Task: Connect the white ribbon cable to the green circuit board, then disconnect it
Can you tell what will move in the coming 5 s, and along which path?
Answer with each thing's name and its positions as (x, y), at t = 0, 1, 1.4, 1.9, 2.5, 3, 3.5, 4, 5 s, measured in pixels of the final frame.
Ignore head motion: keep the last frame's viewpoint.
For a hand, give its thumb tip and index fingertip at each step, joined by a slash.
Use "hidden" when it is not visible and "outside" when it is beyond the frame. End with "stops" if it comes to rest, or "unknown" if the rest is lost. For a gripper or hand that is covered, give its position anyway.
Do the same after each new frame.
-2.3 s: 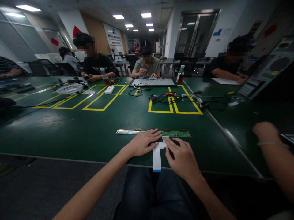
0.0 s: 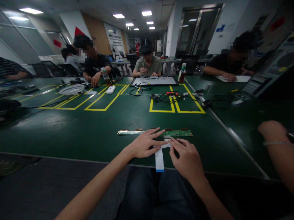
long green circuit board: (155, 133) (149, 131) (107, 127) (61, 140) stops
white ribbon cable with blue tip: (159, 154) (156, 151) (120, 132) (83, 133) (83, 133) (85, 133) (89, 132) (134, 134) (155, 149)
left hand: (160, 149)/(170, 142) (157, 145)/(165, 136) (121, 130)/(124, 122) (82, 130)/(82, 125) (83, 131)/(80, 127) (84, 132)/(83, 126) (92, 130)/(88, 129) (132, 142)/(138, 131) (154, 156)/(160, 140)

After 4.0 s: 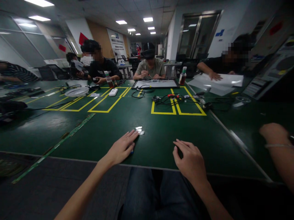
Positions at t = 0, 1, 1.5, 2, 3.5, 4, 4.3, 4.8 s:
long green circuit board: (65, 139) (65, 139) (62, 139) (100, 131) (153, 133) stops
white ribbon cable with blue tip: (136, 135) (157, 150) (154, 152) (154, 152) (156, 154) (154, 158) (154, 156) (155, 155)
left hand: (134, 143)/(140, 133) (156, 157)/(162, 141) (79, 132)/(68, 131) (105, 135)/(103, 126) (159, 148)/(162, 136) unknown
right hand: (177, 148)/(174, 143) (177, 148)/(174, 143) (177, 148)/(174, 143) (176, 148)/(174, 143) (170, 153)/(164, 140) (170, 153)/(161, 144) stops

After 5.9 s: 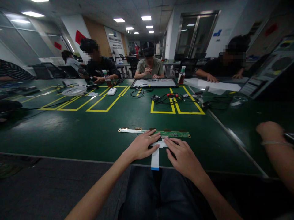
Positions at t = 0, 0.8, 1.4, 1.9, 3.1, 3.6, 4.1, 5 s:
long green circuit board: (154, 133) (155, 132) (154, 132) (154, 132) (154, 133) (154, 133) (154, 133) (88, 134)
white ribbon cable with blue tip: (155, 152) (155, 152) (155, 152) (156, 153) (157, 153) (157, 153) (158, 153) (105, 132)
left hand: (159, 146)/(163, 136) (160, 147)/(164, 131) (161, 148)/(164, 132) (161, 147)/(165, 132) (160, 149)/(163, 136) (159, 149)/(166, 141) (160, 149)/(167, 141) (104, 131)/(105, 124)
right hand: (169, 150)/(163, 140) (169, 150)/(163, 139) (169, 150)/(163, 140) (169, 149)/(163, 139) (169, 149)/(164, 139) (169, 149)/(164, 138) (173, 148)/(169, 139) (174, 147)/(170, 141)

